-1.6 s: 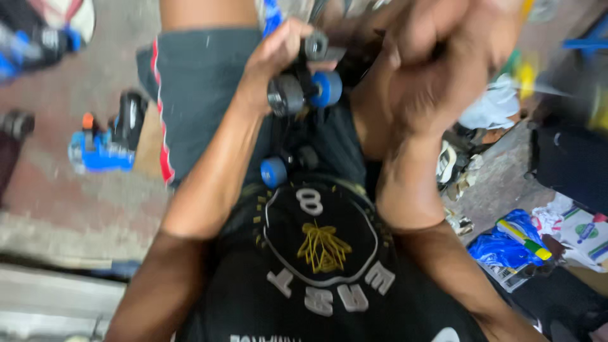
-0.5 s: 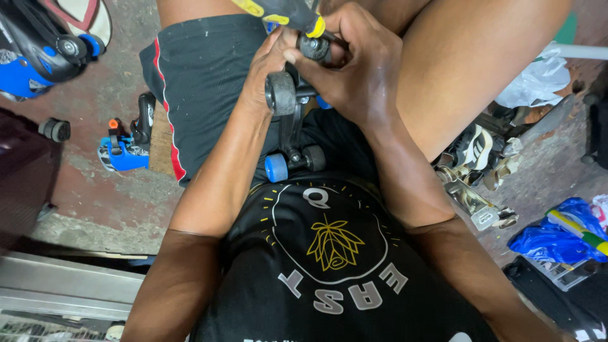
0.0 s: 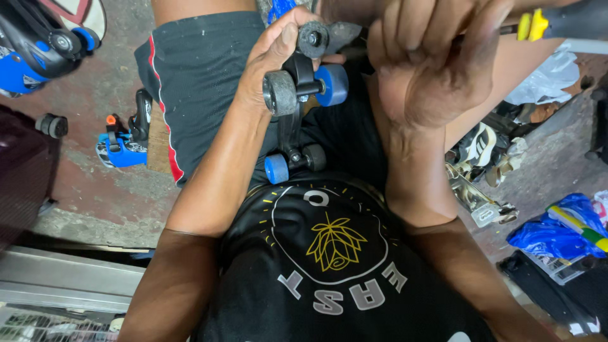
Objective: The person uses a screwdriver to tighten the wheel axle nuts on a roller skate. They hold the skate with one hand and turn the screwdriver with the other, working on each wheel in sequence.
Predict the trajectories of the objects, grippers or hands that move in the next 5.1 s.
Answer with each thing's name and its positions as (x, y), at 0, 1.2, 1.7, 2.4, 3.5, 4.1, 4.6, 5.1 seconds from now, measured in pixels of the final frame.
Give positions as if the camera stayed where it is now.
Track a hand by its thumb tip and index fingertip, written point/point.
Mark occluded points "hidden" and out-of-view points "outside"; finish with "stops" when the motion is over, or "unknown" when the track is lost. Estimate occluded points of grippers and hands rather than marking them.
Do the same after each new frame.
yellow and black screwdriver: (537, 25) hidden (485, 32) (460, 78) (466, 58) (472, 98) (470, 69) (483, 43)
left hand: (287, 21)/(322, 34) (289, 19)/(321, 28) (288, 14)/(322, 27) (291, 13)/(330, 15) (311, 26)/(331, 33) (286, 2)/outside (299, 8)/outside (303, 16)/(329, 5)
right hand: (484, 25)/(428, 57) (395, 33)/(389, 37) (449, 19)/(401, 51) (442, 41)/(379, 83) outside/(364, 36) (463, 17)/(386, 51) (489, 23)/(388, 73) (452, 5)/(399, 49)

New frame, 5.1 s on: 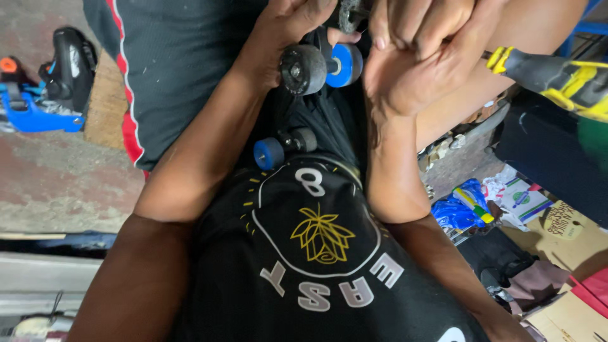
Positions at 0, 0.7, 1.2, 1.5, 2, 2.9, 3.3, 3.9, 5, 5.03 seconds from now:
black roller skate base with blue and black wheels: (299, 100) (304, 88) (302, 88) (303, 94) (301, 98) (309, 98) (314, 109) (321, 95) (348, 68) (350, 67)
yellow and black screwdriver: (506, 63) (496, 176) (517, 85) (532, 90) (522, 76) (457, 28) (429, 7) (410, 7) (593, 69) (602, 83)
left hand: outside outside outside outside (331, 7)/(335, 2) (337, 11)/outside (348, 31)/(345, 13) (357, 54)/(347, 10) (366, 70)/(361, 13) (366, 68)/(361, 10)
right hand: (488, 20)/(425, 50) (537, 78)/(456, 77) (534, 31)/(502, 18) (559, 53)/(456, 79) (526, 21)/(442, 53) (487, 9)/(455, 17) (373, 31)/(378, 17) (396, 23)/(368, 33) (590, 40)/(504, 76) outside/(517, 87)

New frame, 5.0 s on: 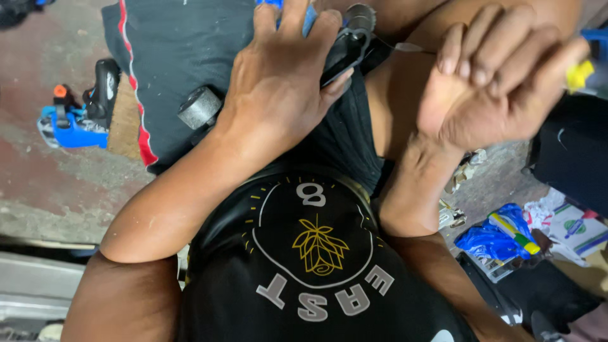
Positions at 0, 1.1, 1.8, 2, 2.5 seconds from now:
black roller skate base with blue and black wheels: (328, 74) (309, 75) (318, 76) stops
yellow and black screwdriver: (577, 75) (328, 186) (331, 181) (369, 171) (332, 191)
left hand: (345, 75)/(331, 22) (313, 73)/(329, 24) (315, 66)/(332, 30) (318, 82)/(331, 31) (312, 70)/(328, 25)
right hand: (578, 50)/(494, 86) (293, 123)/(318, 124) (300, 135)/(320, 120) (327, 120)/(336, 116) (302, 128)/(318, 122)

